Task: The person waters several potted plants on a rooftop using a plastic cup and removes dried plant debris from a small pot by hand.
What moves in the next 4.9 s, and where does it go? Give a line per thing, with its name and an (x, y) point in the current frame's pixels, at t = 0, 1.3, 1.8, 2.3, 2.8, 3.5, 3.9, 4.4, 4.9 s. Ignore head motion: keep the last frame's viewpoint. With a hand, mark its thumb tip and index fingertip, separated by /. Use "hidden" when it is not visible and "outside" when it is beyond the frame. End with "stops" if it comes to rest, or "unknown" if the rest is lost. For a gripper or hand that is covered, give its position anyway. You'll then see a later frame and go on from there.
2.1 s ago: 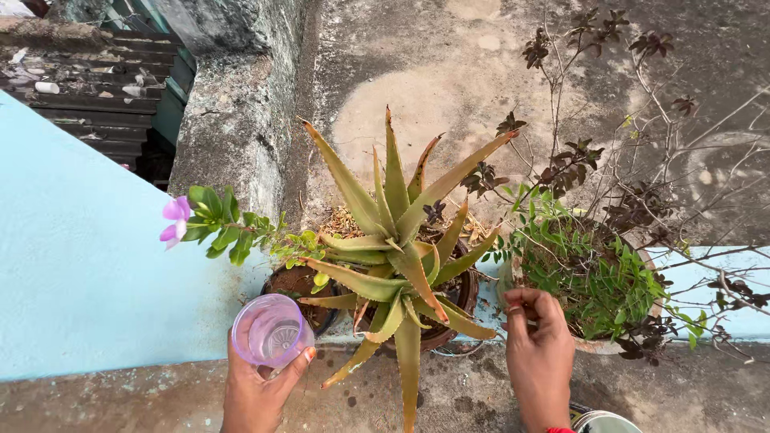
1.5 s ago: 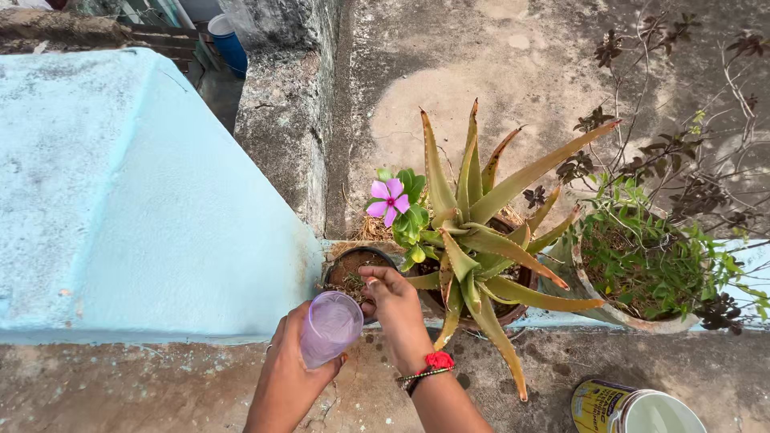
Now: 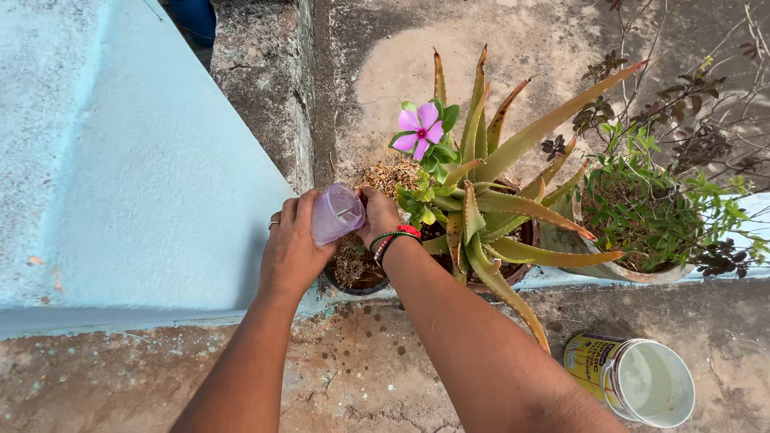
translucent purple plastic cup: (337, 213) (358, 170) (585, 65) outside (435, 30) (412, 41) outside (271, 64) (323, 224)
left hand: (330, 247)/(314, 193) (366, 209)/(328, 133) (537, 139)/outside (516, 62)/outside (455, 109)/outside (403, 133)/outside (357, 105)/outside (324, 157)/(218, 13) (377, 255)/(296, 201)
right hand: (366, 190)/(359, 196) (526, 51)/(513, 72) (586, 103)/(576, 110) outside outside (474, 51)/(467, 58) (404, 20)/(399, 30) (504, 133)/(490, 117) (445, 148)/(443, 144)

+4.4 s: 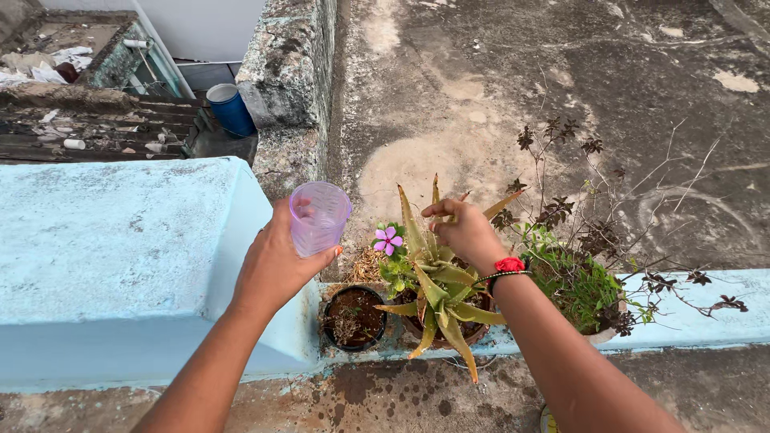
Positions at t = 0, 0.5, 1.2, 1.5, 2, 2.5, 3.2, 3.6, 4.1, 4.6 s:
translucent purple plastic cup: (318, 216) (336, 279) (347, 266) (352, 264) (335, 266) (318, 320) (330, 329) (322, 325) (341, 291) (325, 282)
left hand: (336, 250)/(301, 200) (363, 295)/(324, 267) (371, 287)/(331, 249) (376, 285)/(337, 249) (358, 287)/(320, 251) (337, 341)/(304, 302) (333, 350)/(310, 307) (335, 337)/(306, 308) (343, 317)/(322, 269) (326, 307)/(308, 259)
right hand: (437, 230)/(431, 220) (412, 235)/(412, 232) (415, 241)/(414, 236) (412, 247)/(414, 243) (475, 173)/(468, 170) (429, 234)/(437, 238) (364, 288)/(363, 300) (353, 252)/(350, 249) (379, 266)/(374, 266) (354, 260)/(343, 262)

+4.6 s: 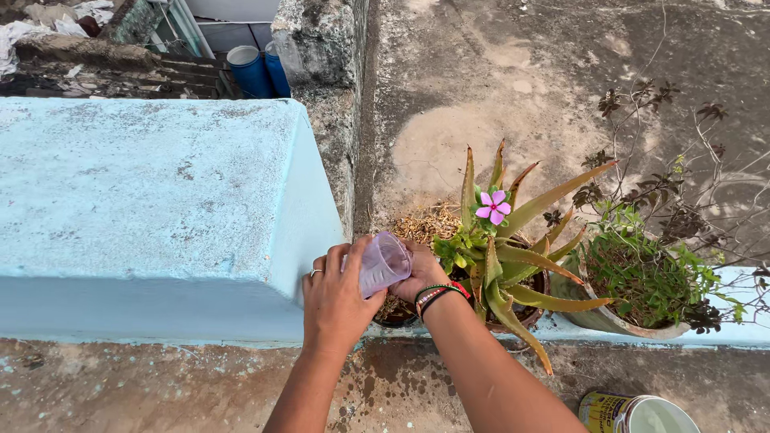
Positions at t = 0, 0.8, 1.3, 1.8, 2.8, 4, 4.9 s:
translucent purple plastic cup: (381, 263) (368, 308) (388, 272) (376, 281) (380, 276) (365, 280) (378, 267)
left hand: (382, 293)/(363, 236) (378, 333)/(347, 279) (395, 293)/(367, 254) (387, 306)/(361, 265) (383, 297)/(367, 258) (380, 290)/(347, 269) (382, 287)/(363, 257)
right hand: (399, 241)/(388, 242) (402, 210)/(416, 227) (421, 232)/(411, 231) (406, 249)/(402, 247) (394, 282)/(388, 278) (387, 270)/(382, 265) (386, 257)/(383, 252)

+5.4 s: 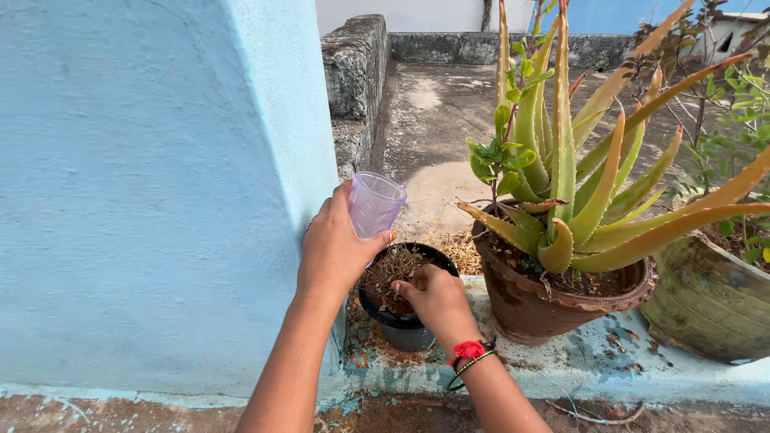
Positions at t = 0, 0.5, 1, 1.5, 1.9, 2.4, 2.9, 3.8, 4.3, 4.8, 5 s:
translucent purple plastic cup: (374, 206) (385, 223) (395, 213) (393, 224) (342, 280) (344, 190) (366, 196) outside outside outside outside
left hand: (392, 236)/(346, 181) (400, 249)/(356, 192) (405, 247)/(376, 187) (396, 271)/(357, 183) (373, 300)/(309, 246) (387, 221)/(315, 169) (400, 226)/(336, 176) outside outside (756, 413)/(749, 339) (721, 376)/(729, 308)
right hand: (399, 285)/(420, 280) (414, 282)/(413, 281) (431, 299)/(431, 295) (392, 294)/(411, 301) (418, 297)/(425, 306) (449, 266)/(440, 255) (385, 276)/(376, 274) outside outside outside outside

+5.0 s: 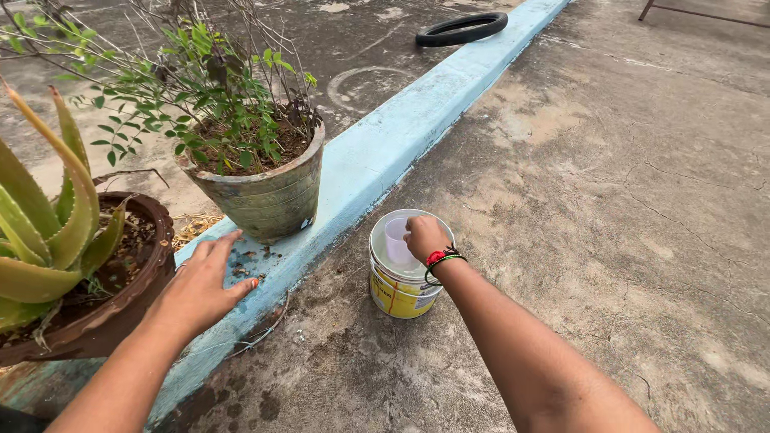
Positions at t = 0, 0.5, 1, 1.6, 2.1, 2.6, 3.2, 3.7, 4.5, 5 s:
left hand: (252, 282)/(234, 227) (170, 259)/(155, 199) outside outside outside outside outside outside outside outside
right hand: (404, 234)/(407, 227) (419, 263)/(417, 262) (379, 281)/(382, 282) outside outside outside outside outside outside outside

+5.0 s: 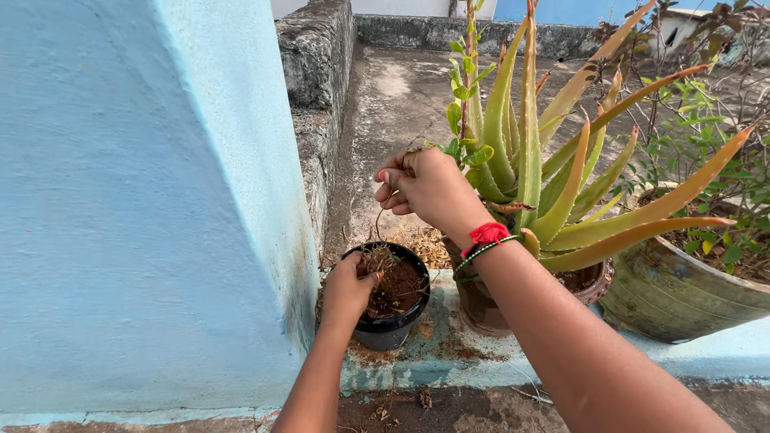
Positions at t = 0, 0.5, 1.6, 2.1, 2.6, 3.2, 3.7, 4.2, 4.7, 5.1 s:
bunch of dried plant stems: (379, 250) (387, 266) (337, 215) (376, 245) (386, 201) (330, 303) (347, 287) (354, 283) (379, 266) (384, 265)
left hand: (378, 274)/(367, 260) (374, 253)/(373, 249) (335, 214)/(356, 210) (361, 248)/(374, 227) (389, 174)/(411, 178) (332, 282)/(346, 291) (347, 275)/(365, 279) (346, 252)/(346, 281) (333, 251)/(356, 263) (362, 241)/(385, 246)
right hand: (386, 172)/(379, 181) (414, 252)/(401, 242) (400, 260)/(397, 240) (421, 195)/(412, 191) (385, 110)/(383, 109) (381, 225)/(394, 202) (387, 305)/(404, 265) (371, 276)/(373, 257) (408, 221)/(413, 218) (416, 212)/(408, 222)

